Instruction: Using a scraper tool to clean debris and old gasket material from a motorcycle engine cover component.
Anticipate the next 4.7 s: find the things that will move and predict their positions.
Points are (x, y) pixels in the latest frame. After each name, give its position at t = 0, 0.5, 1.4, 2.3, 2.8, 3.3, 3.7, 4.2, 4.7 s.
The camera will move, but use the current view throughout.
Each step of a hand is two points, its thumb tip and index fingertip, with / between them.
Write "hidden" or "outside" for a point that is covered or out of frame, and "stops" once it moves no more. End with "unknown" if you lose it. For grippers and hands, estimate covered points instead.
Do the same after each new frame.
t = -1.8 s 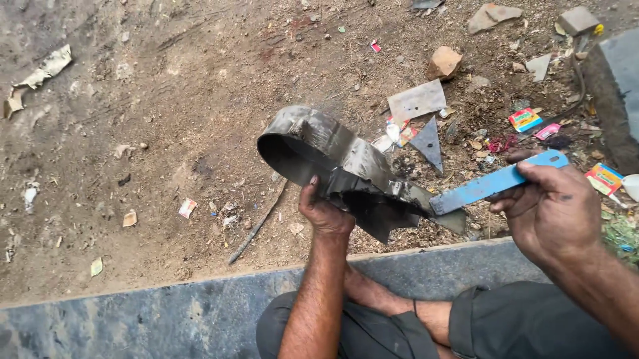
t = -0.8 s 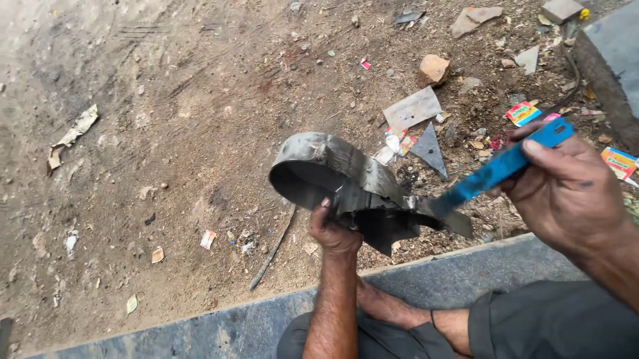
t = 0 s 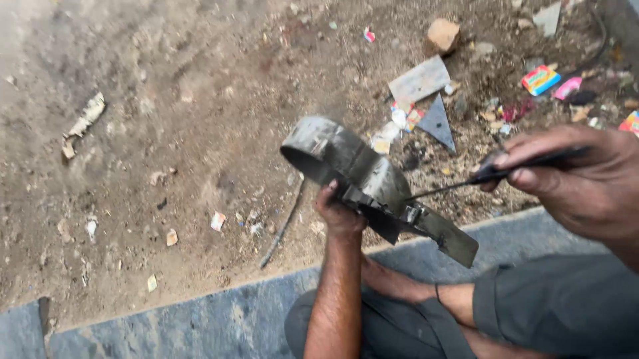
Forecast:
grey metal engine cover: (361, 182) (405, 185) (406, 185) (389, 210) (390, 214) (379, 212) (379, 209) (388, 213) (385, 211)
blue scraper blade: (497, 175) (479, 168) (470, 171) (464, 173) (435, 202) (468, 173) (464, 181) (434, 205) (466, 181)
left hand: (335, 183)/(344, 152) (369, 174)/(383, 165) (372, 173)/(387, 168) (344, 192)/(400, 168) (353, 190)/(387, 172) (337, 200)/(392, 171) (337, 194)/(395, 172) (363, 183)/(384, 173) (347, 189)/(398, 167)
right hand: (527, 178)/(515, 167) (463, 202)/(449, 190) (455, 201)/(446, 195) (451, 198)/(441, 192) (432, 225)/(427, 212) (455, 192)/(449, 191) (448, 207)/(443, 197) (427, 223)/(428, 214) (447, 210)/(440, 198)

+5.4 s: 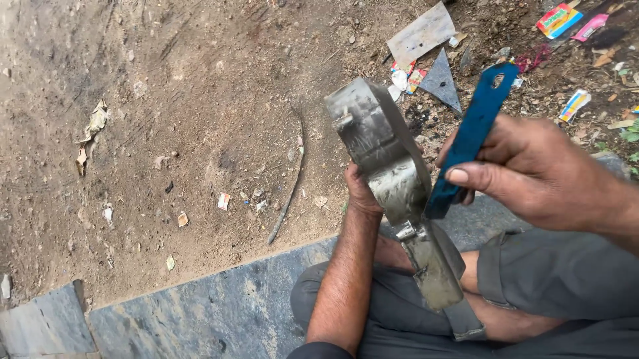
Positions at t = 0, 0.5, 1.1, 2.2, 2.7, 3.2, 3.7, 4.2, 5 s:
grey metal engine cover: (392, 182) (394, 182) (394, 179) (397, 172) (390, 157) (412, 127) (351, 138) (345, 140) (331, 136)
blue scraper blade: (471, 140) (440, 185) (449, 180) (447, 147) (470, 121) (467, 109) (465, 99) (477, 91) (466, 116)
left hand: (356, 158)/(386, 139) (365, 153)/(388, 140) (366, 152)/(387, 141) (358, 145)/(376, 130) (353, 138)/(372, 129) (365, 133)/(373, 124) (314, 149)/(322, 132) (312, 154)/(316, 135) (316, 158)/(291, 143)
right hand: (458, 179)/(446, 170) (433, 211)/(429, 195) (435, 205)/(430, 192) (446, 180)/(439, 171) (459, 140)/(451, 133) (425, 62)/(423, 66) (459, 100)/(457, 103) (471, 92)/(470, 96) (454, 119)/(453, 111)

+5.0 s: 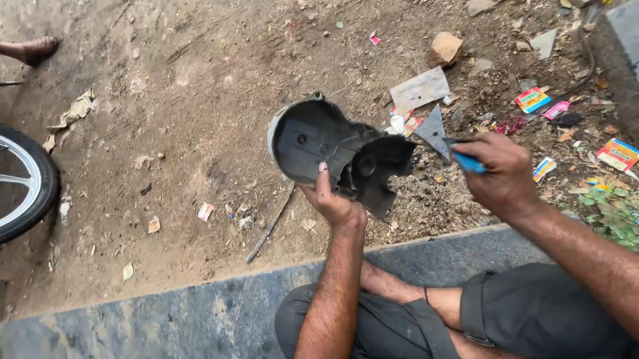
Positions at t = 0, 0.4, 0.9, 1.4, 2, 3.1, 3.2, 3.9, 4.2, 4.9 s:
grey metal engine cover: (339, 155) (348, 149) (363, 145) (350, 146) (371, 150) (344, 151) (342, 153) (336, 159) (340, 160) (335, 164)
blue scraper blade: (465, 159) (448, 167) (441, 165) (475, 143) (488, 145) (459, 170) (471, 164) (472, 170) (464, 179) (496, 150)
left hand: (324, 171)/(299, 154) (344, 161)/(316, 152) (359, 159)/(329, 151) (346, 169)/(320, 153) (378, 192)/(334, 169) (341, 188)/(323, 167) (334, 188)/(322, 166) (300, 186)/(306, 166) (304, 184)/(309, 164) (301, 189)/(308, 168)
right hand: (454, 159)/(454, 152) (440, 171)/(432, 159) (437, 171)/(434, 166) (465, 148)/(466, 148) (472, 146)/(466, 151) (455, 167)/(457, 173) (466, 157)/(471, 162) (454, 173)/(456, 167) (445, 183)/(445, 175) (502, 140)/(500, 151)

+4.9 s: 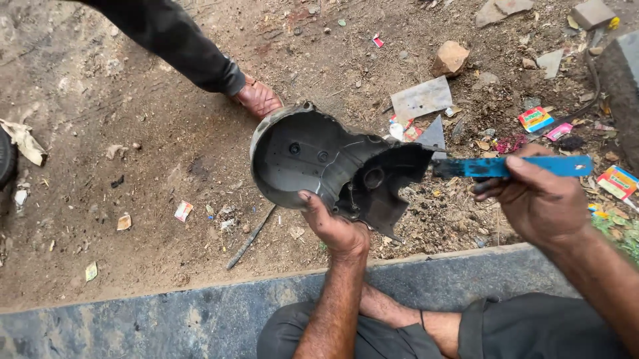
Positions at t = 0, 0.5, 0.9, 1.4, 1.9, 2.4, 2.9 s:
grey metal engine cover: (336, 168) (316, 156) (307, 162) (305, 157) (298, 157) (304, 161) (301, 165)
blue scraper blade: (511, 168) (490, 154) (396, 158) (465, 116) (473, 141) (441, 154) (478, 124)
left hand: (299, 194)/(305, 169) (289, 181)/(271, 169) (275, 192)/(265, 182) (270, 189)/(271, 177) (267, 186)/(268, 180) (262, 186)/(275, 177) (262, 190)/(275, 178)
right hand: (518, 157)/(516, 169) (475, 152)/(488, 159) (412, 159)/(414, 160) (462, 106)/(460, 119) (477, 130)/(476, 133) (441, 162)/(427, 141) (464, 134)/(463, 127)

